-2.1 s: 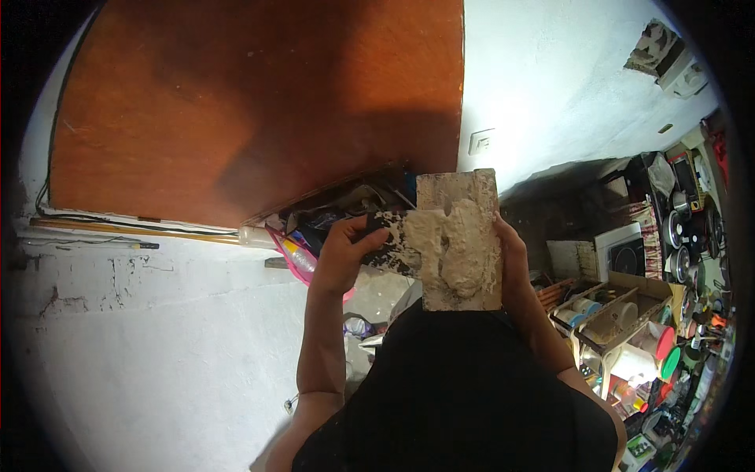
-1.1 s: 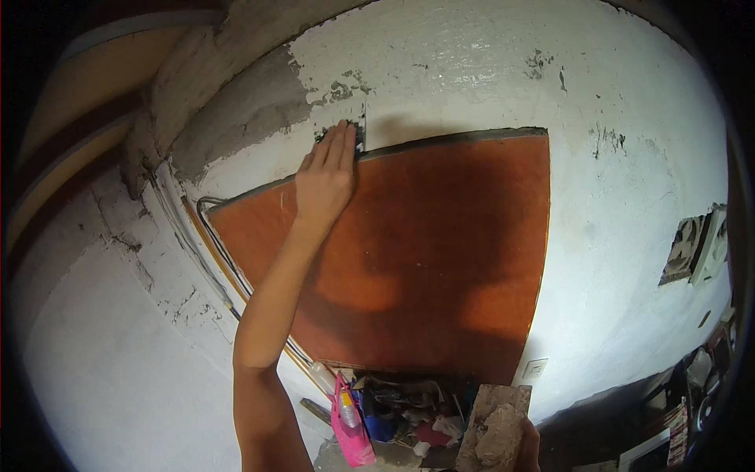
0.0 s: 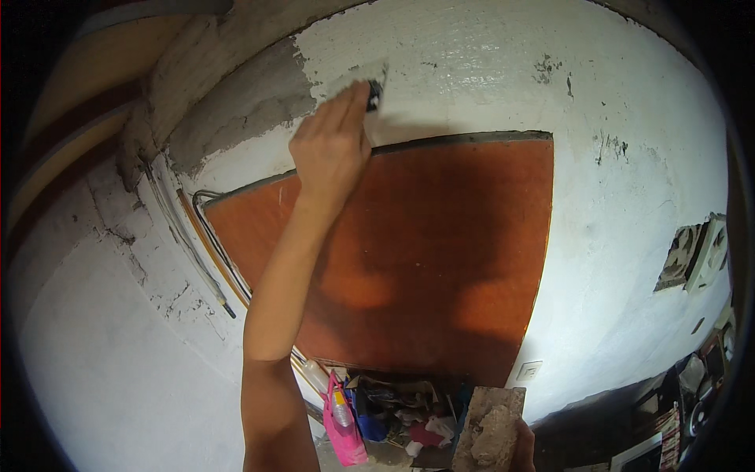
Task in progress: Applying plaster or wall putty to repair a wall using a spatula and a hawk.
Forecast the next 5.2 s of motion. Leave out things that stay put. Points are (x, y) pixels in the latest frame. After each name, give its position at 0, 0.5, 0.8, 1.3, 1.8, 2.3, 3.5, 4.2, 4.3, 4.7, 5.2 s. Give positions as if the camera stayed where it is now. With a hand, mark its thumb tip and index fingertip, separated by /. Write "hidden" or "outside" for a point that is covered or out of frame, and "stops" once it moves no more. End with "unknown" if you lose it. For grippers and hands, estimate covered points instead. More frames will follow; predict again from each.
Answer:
black putty spatula: (363, 90) (342, 105) (343, 104) (336, 90) (357, 112) (335, 88) (308, 105) (326, 118) (320, 118) (329, 90) (357, 107)
left hand: (351, 123)/(359, 91) (334, 127)/(351, 96) (334, 133)/(350, 101) (330, 123)/(332, 89) (349, 132)/(366, 105) (322, 124)/(333, 89) (305, 138)/(315, 105) (309, 142)/(320, 114) (312, 142)/(323, 114) (331, 132)/(337, 105) (342, 119)/(356, 95)

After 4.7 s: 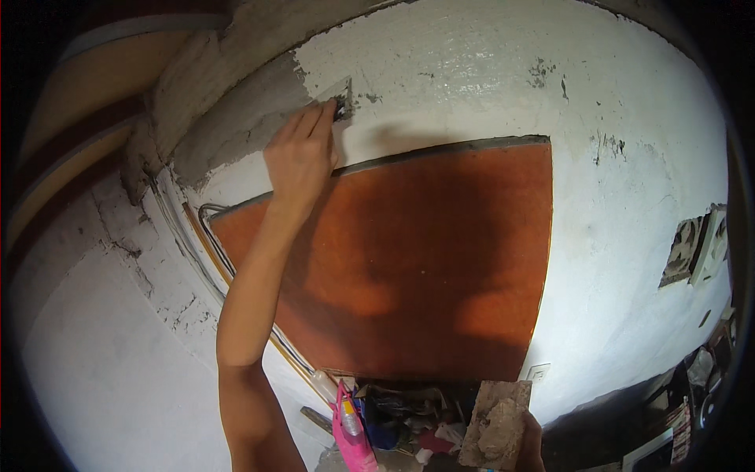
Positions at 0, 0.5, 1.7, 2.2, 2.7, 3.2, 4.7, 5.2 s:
black putty spatula: (330, 104) (358, 119) (357, 103) (382, 65) (410, 110) (415, 97) (433, 114) (361, 112)
wooden hawk board with putty: (495, 425) hidden (506, 433) (506, 436) (509, 438) (509, 441) (507, 435) (510, 432)
left hand: (334, 145)/(338, 118) (343, 131)/(356, 108) (343, 118)/(358, 93) (377, 101)/(387, 73) (397, 125)/(412, 99) (409, 127)/(419, 98) (419, 131)/(436, 106) (348, 124)/(343, 116)

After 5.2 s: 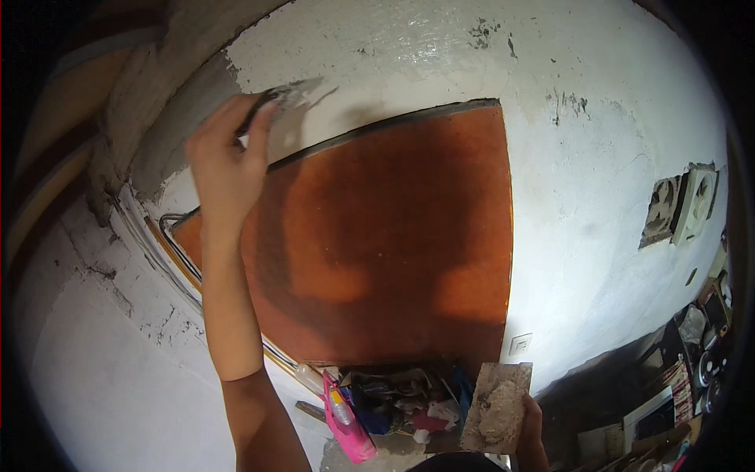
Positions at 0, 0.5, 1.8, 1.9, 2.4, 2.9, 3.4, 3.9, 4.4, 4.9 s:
black putty spatula: (283, 100) hidden (435, 403) (436, 402) (434, 382) (425, 377) (429, 376) (418, 386) (444, 384) (449, 378)
wooden hawk board with putty: (497, 408) (495, 410) (468, 412) stops
left hand: (270, 116)/(266, 108) (394, 416)/(401, 413) (421, 392)/(423, 395) (422, 391)/(424, 393) (417, 374)/(420, 376) (410, 374)/(413, 374) (412, 375)/(415, 376) (402, 386)/(398, 387) (435, 375)/(424, 382) (441, 375)/(426, 383)
right hand: (527, 393)/(506, 390) (522, 393)/(503, 389) (498, 391)/(477, 391) stops

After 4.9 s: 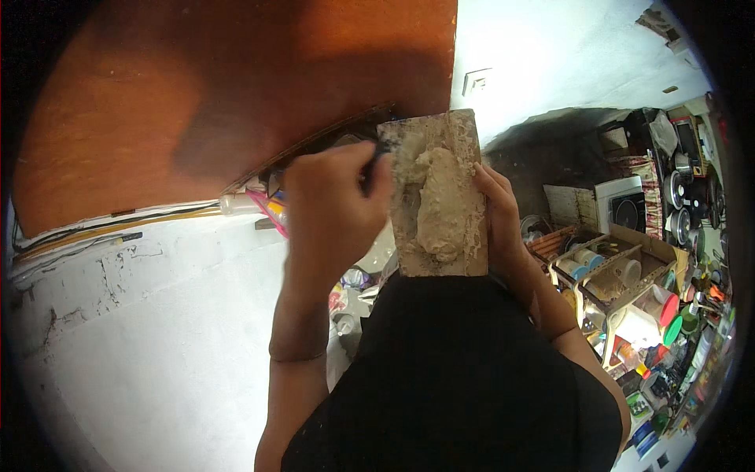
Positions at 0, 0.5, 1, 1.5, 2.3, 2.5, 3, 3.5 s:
black putty spatula: (395, 159) (397, 153) (403, 139) (420, 136) (431, 130) (412, 146) (365, 167) (372, 178)
wooden hawk board with putty: (435, 195) (437, 190) (447, 181) (451, 181) (448, 195) (449, 199) (453, 205) (449, 210)
left hand: (379, 157)/(358, 179) (383, 146)/(366, 166) (398, 132)/(382, 153) (410, 120)/(398, 142) (425, 139)/(411, 144) (413, 150)/(401, 156) (344, 153)/(344, 153) (348, 163)/(358, 168)
right hand: (475, 165)/(443, 166) (479, 162)/(448, 162) (490, 156)/(460, 160) (494, 156)/(463, 157) (485, 169)/(456, 171) (489, 175)/(460, 177) (499, 177)/(463, 174) (496, 179)/(470, 189)

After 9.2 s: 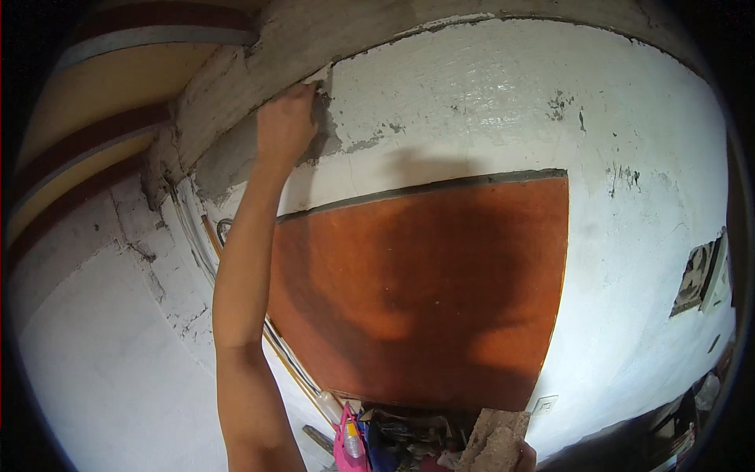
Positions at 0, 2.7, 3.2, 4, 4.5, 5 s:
black putty spatula: (317, 81) (325, 82) (332, 76) (288, 95) (328, 167) (431, 462)
wooden hawk board with putty: hidden hidden hidden (495, 446) (491, 461) (499, 471)
left hand: (303, 117)/(310, 89) (313, 113)/(318, 94) (316, 97)/(321, 79) (281, 121)/(285, 109) (317, 194)/(329, 168) (419, 463)/(421, 461)

